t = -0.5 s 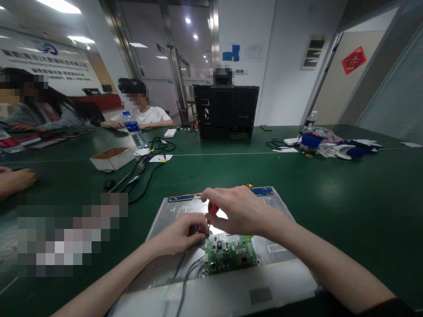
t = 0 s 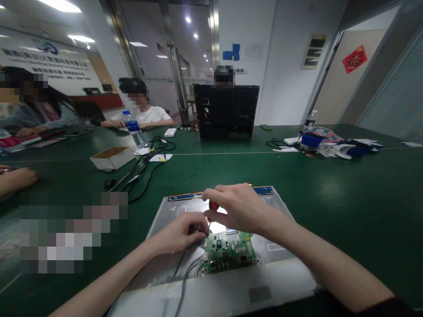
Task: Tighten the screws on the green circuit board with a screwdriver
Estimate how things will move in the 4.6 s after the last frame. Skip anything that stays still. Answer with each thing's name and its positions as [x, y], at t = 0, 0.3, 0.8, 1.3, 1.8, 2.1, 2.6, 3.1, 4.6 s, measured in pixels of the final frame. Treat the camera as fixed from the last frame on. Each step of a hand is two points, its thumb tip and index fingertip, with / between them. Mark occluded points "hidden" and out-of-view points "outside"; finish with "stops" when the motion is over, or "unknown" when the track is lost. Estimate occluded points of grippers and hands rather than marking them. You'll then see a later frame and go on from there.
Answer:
right hand: [208, 211]/[208, 206] [208, 219]/[205, 208] [207, 218]/[206, 206] [205, 220]/[209, 209] [202, 224]/[207, 213] [208, 220]/[207, 211] [206, 221]/[209, 213] [204, 218]/[210, 209] [212, 216]/[207, 207]

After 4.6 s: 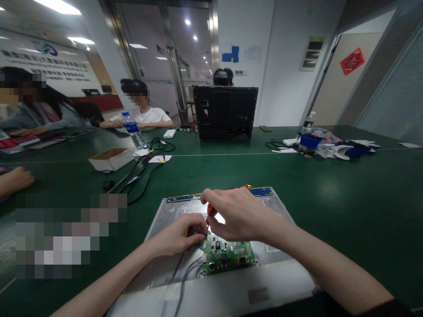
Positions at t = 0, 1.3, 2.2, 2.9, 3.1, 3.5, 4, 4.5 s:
right hand: [211, 218]/[206, 209] [209, 220]/[201, 205] [200, 222]/[202, 208] [201, 219]/[199, 207] [201, 218]/[199, 206] [208, 218]/[205, 208] [204, 220]/[207, 210] [205, 214]/[206, 208]

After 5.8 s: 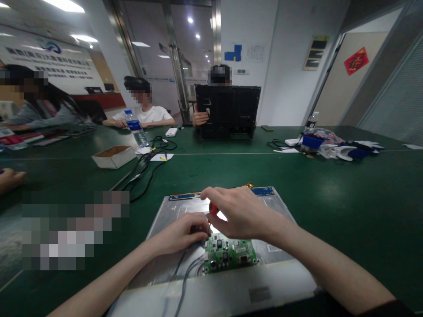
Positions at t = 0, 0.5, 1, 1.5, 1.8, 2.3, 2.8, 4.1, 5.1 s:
right hand: [213, 214]/[205, 204] [208, 213]/[205, 203] [206, 215]/[204, 204] [212, 216]/[204, 209] [207, 216]/[206, 207] [208, 218]/[207, 206] [210, 214]/[206, 206] [210, 212]/[207, 202] [207, 210]/[198, 194]

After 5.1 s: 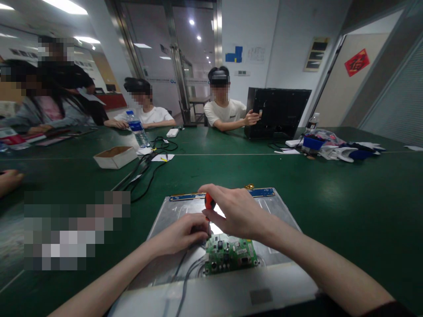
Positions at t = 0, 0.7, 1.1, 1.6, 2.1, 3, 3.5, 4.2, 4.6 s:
orange and black screwdriver: [210, 206] [209, 208] [210, 208] [211, 206] [218, 198] [255, 206] [248, 216] [229, 227] [232, 234]
left hand: [206, 236]/[208, 238] [206, 236]/[209, 238] [206, 236]/[210, 239] [206, 237]/[209, 239] [205, 225]/[206, 226] [194, 227]/[197, 231] [201, 267]/[208, 274] [204, 269]/[207, 279] [206, 271]/[206, 277]
right hand: [208, 211]/[199, 195] [206, 213]/[200, 200] [206, 212]/[203, 202] [205, 212]/[203, 200] [214, 202]/[211, 190] [259, 195]/[262, 190] [251, 206]/[253, 197] [227, 214]/[232, 200] [233, 220]/[237, 206]

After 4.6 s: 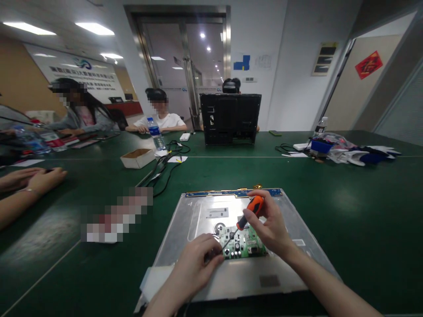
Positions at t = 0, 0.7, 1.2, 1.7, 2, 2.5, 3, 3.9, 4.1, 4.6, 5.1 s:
orange and black screwdriver: [243, 222] [238, 232] [239, 232] [227, 224] [234, 227] [233, 228] [230, 227] [227, 229] [226, 228] [227, 227] [229, 230]
right hand: [244, 211]/[248, 199] [239, 227]/[241, 212] [236, 233]/[236, 210] [222, 229]/[219, 204] [231, 228]/[232, 206] [230, 233]/[230, 208] [225, 237]/[224, 212] stops

